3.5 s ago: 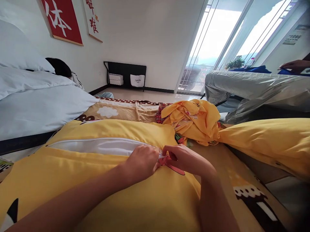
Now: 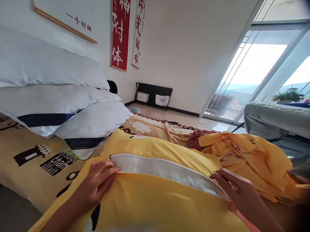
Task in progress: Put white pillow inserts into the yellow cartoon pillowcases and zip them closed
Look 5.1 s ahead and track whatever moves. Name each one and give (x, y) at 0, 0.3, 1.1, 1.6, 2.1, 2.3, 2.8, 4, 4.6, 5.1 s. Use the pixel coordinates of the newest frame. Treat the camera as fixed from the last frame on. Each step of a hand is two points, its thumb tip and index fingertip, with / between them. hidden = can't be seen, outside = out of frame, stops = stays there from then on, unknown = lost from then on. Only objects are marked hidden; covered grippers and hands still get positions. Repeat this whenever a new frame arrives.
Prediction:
pillow in yellow cartoon rabbit pillowcase: (157, 195) (150, 198) (147, 198) (145, 190) (144, 189) (143, 189) (143, 186) (147, 188) (174, 196) (172, 186)
left hand: (111, 176)/(118, 170) (105, 185)/(116, 176) (103, 185)/(115, 177) (105, 156)/(108, 159) (106, 156)/(104, 162) (104, 158)/(102, 164) (105, 153)/(106, 158) (97, 153)/(96, 157) (136, 144)/(132, 141) (209, 189)/(209, 189)
right hand: (211, 173)/(210, 179) (134, 164)/(130, 166) (110, 167)/(111, 164) (107, 154)/(114, 160) (110, 157)/(117, 163) (110, 161)/(116, 166) (107, 153)/(114, 157) (176, 171)/(177, 172) (230, 183)/(232, 195) (229, 187)/(231, 195)

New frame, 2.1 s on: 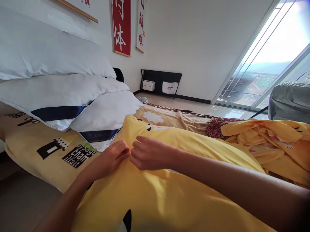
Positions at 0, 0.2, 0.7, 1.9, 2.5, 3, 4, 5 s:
pillow in yellow cartoon rabbit pillowcase: (180, 188) (180, 189) (180, 186) (183, 187) (219, 198) (213, 185) (212, 189) (208, 187)
left hand: (129, 151)/(127, 157) (127, 153)/(126, 160) (127, 147)/(128, 153) (118, 147)/(117, 151) (165, 138)/(156, 134) (257, 188)/(257, 188) (285, 213)/(283, 212) (267, 193)/(257, 200)
right hand: (135, 153)/(142, 158) (136, 158)/(142, 161) (133, 148)/(140, 152) (220, 170)/(219, 170) (291, 184)/(294, 198) (288, 187)/(290, 197) (284, 200)/(280, 204) (288, 197)/(304, 213)

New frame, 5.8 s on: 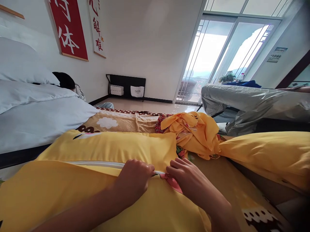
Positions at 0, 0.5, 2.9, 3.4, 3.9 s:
pillow in yellow cartoon rabbit pillowcase: (106, 183) (104, 183) (111, 191) (113, 189) (115, 176)
left hand: (152, 170)/(147, 180) (150, 176)/(145, 185) (28, 170)/(31, 175) (35, 98)/(26, 84) (127, 140)/(124, 138)
right hand: (168, 175)/(171, 182) (177, 172)/(182, 183) (194, 185)/(191, 182) (187, 127)/(192, 118) unknown

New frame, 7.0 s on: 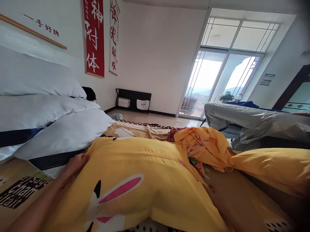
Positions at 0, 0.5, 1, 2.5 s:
right hand: (203, 184)/(203, 190) (216, 200)/(216, 204) (202, 160)/(200, 152) (160, 148)/(162, 139)

